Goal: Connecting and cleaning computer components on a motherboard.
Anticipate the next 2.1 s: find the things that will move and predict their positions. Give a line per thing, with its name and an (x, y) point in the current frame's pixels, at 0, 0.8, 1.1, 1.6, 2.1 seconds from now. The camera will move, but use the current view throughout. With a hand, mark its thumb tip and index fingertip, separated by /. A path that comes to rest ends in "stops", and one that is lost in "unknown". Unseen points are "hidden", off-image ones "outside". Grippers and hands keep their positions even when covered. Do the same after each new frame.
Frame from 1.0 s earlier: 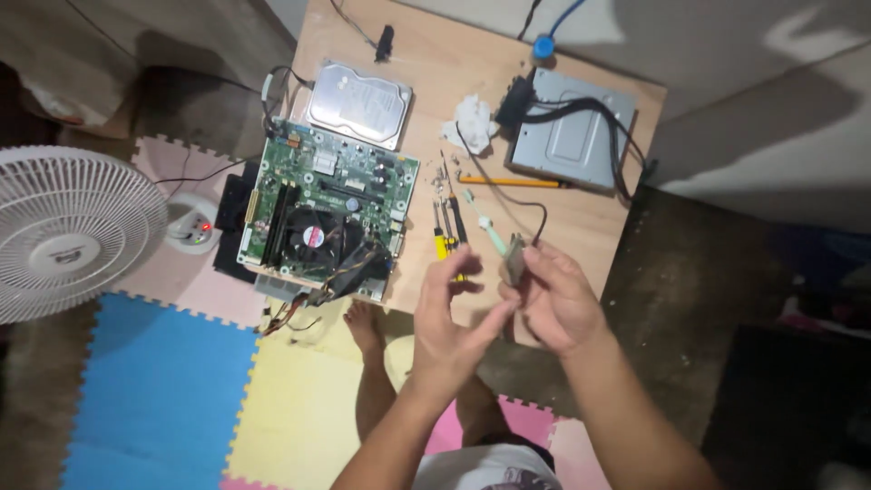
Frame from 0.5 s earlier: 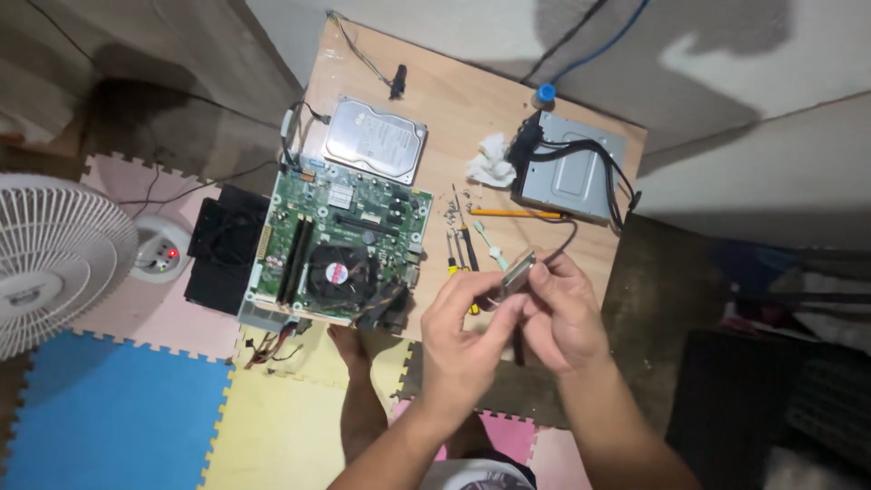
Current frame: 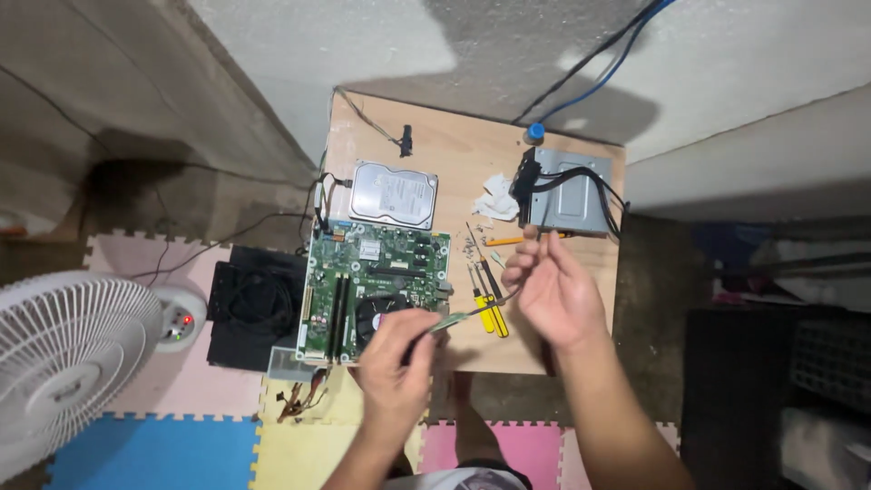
small green circuit board with black cable: (446, 323) (271, 284) (268, 286) (283, 297) (250, 288)
left hand: (427, 336)/(432, 322) (274, 298)/(271, 290) (262, 298)/(262, 287) (266, 309)/(266, 295) (258, 302)/(255, 290)
right hand: (555, 233)/(532, 231) (501, 224)/(490, 213) (339, 317)/(346, 284) (310, 322)/(310, 314) (454, 236)/(446, 246)

